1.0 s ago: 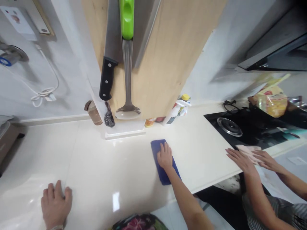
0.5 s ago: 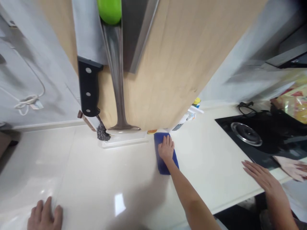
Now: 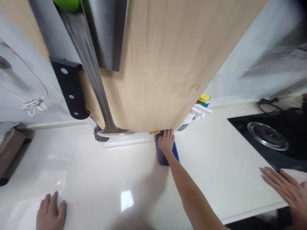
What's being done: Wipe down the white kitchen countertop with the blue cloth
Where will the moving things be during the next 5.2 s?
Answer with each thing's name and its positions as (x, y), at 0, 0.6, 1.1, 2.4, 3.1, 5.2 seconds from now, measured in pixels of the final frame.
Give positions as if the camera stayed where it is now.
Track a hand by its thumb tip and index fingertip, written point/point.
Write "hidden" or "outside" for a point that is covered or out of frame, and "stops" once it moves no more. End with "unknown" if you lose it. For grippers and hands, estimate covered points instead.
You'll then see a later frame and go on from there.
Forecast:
blue cloth: (166, 146) (194, 176) (188, 200) (125, 202) (120, 203) (93, 159)
left hand: (63, 203)/(56, 194) (67, 202)/(61, 190) (67, 204)/(59, 193) (70, 204)/(66, 193) (130, 209)/(131, 194) (100, 158)/(101, 149)
right hand: (161, 138)/(166, 130) (189, 169)/(190, 157) (182, 192)/(185, 179) (157, 213)/(157, 200) (165, 215)/(164, 203) (164, 211)/(167, 200)

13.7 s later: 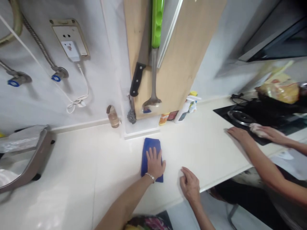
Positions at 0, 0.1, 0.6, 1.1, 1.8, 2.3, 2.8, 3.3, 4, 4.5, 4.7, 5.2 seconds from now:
blue cloth: (152, 159) (153, 160) (152, 161) (156, 165) (169, 152) (165, 150) (136, 161) (156, 183) (178, 148) (173, 135) (173, 134) (184, 148)
left hand: (164, 162)/(161, 150) (163, 164)/(161, 153) (111, 164)/(109, 156) (109, 165)/(107, 157) (110, 164)/(107, 156) (110, 165)/(107, 157) (110, 166)/(107, 157) (110, 165)/(107, 157) (110, 164)/(107, 154) (110, 165)/(107, 153) (109, 165)/(107, 154) (112, 162)/(108, 154)
right hand: (184, 177)/(182, 170) (184, 177)/(182, 170) (160, 161)/(158, 154) (151, 162)/(149, 152) (165, 150)/(161, 142) (161, 149)/(158, 140) (128, 162)/(127, 151) (151, 183)/(143, 171) (172, 145)/(172, 137) (168, 133)/(167, 126) (167, 131)/(167, 125) (178, 147)/(176, 139)

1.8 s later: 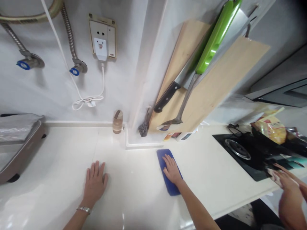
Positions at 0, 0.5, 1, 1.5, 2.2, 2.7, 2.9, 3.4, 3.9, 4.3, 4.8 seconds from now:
blue cloth: (169, 171) (166, 168) (135, 176) (155, 206) (179, 169) (174, 153) (175, 151) (184, 170) (188, 195) (164, 205) (142, 211)
left hand: (106, 174)/(104, 164) (106, 175)/(103, 165) (105, 176)/(103, 165) (105, 175)/(103, 164) (105, 174)/(104, 162) (105, 175)/(105, 161) (104, 175)/(104, 161) (108, 173)/(106, 162) (110, 173)/(107, 162) (109, 175)/(105, 164) (132, 192)/(133, 181)
right hand: (166, 168)/(163, 158) (161, 165)/(159, 155) (125, 175)/(126, 162) (149, 206)/(142, 189) (173, 163)/(174, 155) (170, 149)/(170, 142) (169, 147)/(170, 140) (179, 167)/(178, 158) (180, 192)/(181, 178) (155, 199)/(159, 184) (150, 205)/(148, 191)

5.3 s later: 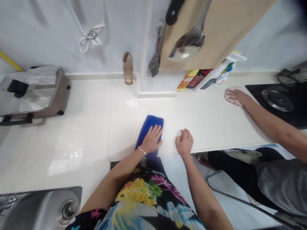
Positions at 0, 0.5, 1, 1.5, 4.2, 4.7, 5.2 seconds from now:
blue cloth: (150, 136) (106, 146) (91, 144) (115, 121) (115, 104) (138, 124) (148, 126)
left hand: (162, 141)/(163, 130) (117, 145)/(118, 134) (104, 140)/(102, 129) (125, 117)/(124, 109) (123, 100)/(122, 94) (148, 125)/(150, 115) (149, 135)/(155, 126)

